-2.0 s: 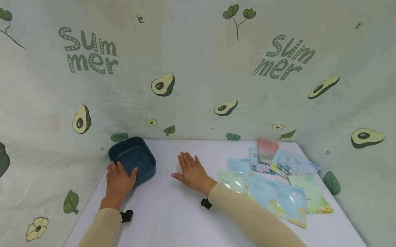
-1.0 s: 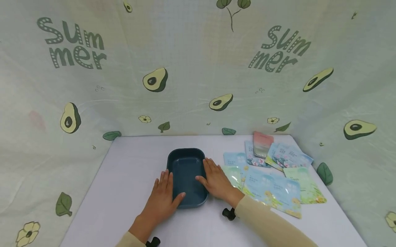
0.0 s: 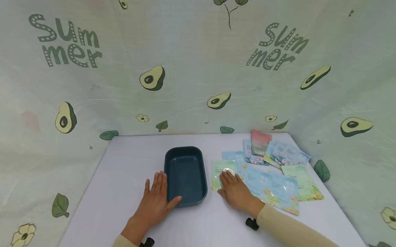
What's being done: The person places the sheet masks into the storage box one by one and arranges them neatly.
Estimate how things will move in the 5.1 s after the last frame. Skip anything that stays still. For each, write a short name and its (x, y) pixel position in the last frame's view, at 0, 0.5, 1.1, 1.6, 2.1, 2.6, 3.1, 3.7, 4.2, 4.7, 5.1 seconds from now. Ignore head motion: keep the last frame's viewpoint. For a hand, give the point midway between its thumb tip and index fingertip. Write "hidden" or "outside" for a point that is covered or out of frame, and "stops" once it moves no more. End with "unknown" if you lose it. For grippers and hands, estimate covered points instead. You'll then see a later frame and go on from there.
green sheet mask packet: (225, 175) (224, 171) (223, 170) (225, 168) (226, 166) (227, 162) (226, 151) (188, 165) (185, 168) stops
right hand: (221, 186) (224, 164) (225, 167) (227, 162) (228, 159) (231, 154) (232, 142) (193, 153) (189, 158) (190, 160) (193, 157)

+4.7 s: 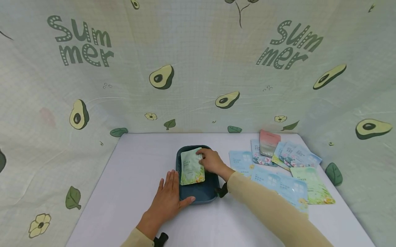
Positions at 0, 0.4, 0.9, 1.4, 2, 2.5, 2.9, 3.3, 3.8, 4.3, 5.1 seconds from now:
light blue sheet mask packet: (242, 162) (242, 162) (242, 162) (242, 162) (232, 165) (233, 167) (232, 167) (232, 168) (232, 167) (235, 165) (235, 157)
right hand: (198, 159) (200, 156) (237, 163) (242, 182) (232, 182) (236, 160) (235, 162) (236, 164) (236, 162) (237, 154) (242, 146)

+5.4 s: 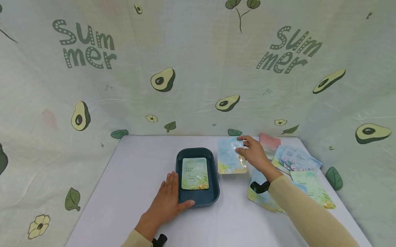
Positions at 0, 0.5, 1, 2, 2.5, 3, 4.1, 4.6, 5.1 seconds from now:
light blue sheet mask packet: (232, 156) (205, 160) (193, 170) (193, 170) (194, 171) stops
light blue sheet mask packet: (263, 190) (263, 190) (263, 190) (263, 190) (263, 190) (263, 190) (245, 176) stops
right hand: (238, 144) (211, 149) (198, 158) (197, 161) (203, 155) (241, 170) (243, 173) (246, 172) (246, 171)

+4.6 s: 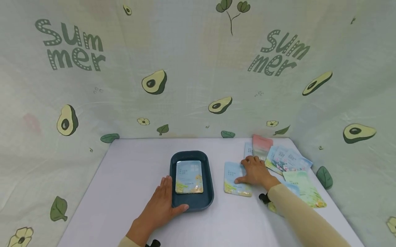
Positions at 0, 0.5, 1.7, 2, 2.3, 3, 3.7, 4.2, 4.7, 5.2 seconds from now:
light blue sheet mask packet: (238, 179) (237, 178) (231, 168) (229, 166) (228, 162) (213, 157) (189, 169) (187, 173) (187, 173) (188, 176)
right hand: (240, 174) (240, 173) (237, 162) (235, 158) (234, 155) (219, 150) (193, 161) (190, 164) (191, 164) (202, 156)

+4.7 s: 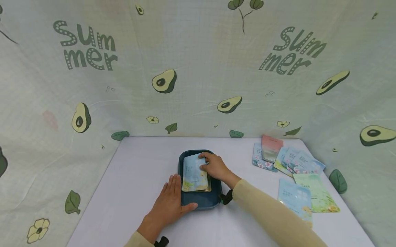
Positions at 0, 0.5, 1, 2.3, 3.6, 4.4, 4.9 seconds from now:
pink and silver sheet mask packet: (272, 148) (272, 148) (272, 148) (255, 153) (242, 170) (241, 171) (239, 168)
right hand: (200, 163) (211, 155) (252, 154) (242, 171) (245, 164) (243, 166) (241, 158)

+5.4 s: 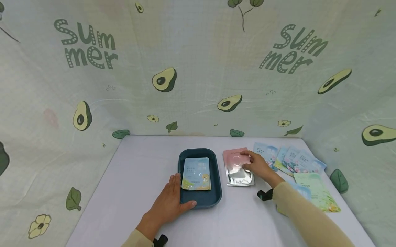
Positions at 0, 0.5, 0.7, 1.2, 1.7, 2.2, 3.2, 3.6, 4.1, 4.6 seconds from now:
pink and silver sheet mask packet: (238, 167) (239, 164) (240, 161) (231, 155) (205, 170) (195, 172) (196, 176) stops
light blue sheet mask packet: (298, 195) (298, 195) (298, 195) (298, 195) (298, 195) (298, 195) (298, 195) (300, 197) (287, 193) (253, 178)
right hand: (244, 161) (246, 158) (247, 154) (238, 148) (211, 161) (200, 164) (235, 166) (276, 192) (280, 203) (248, 188)

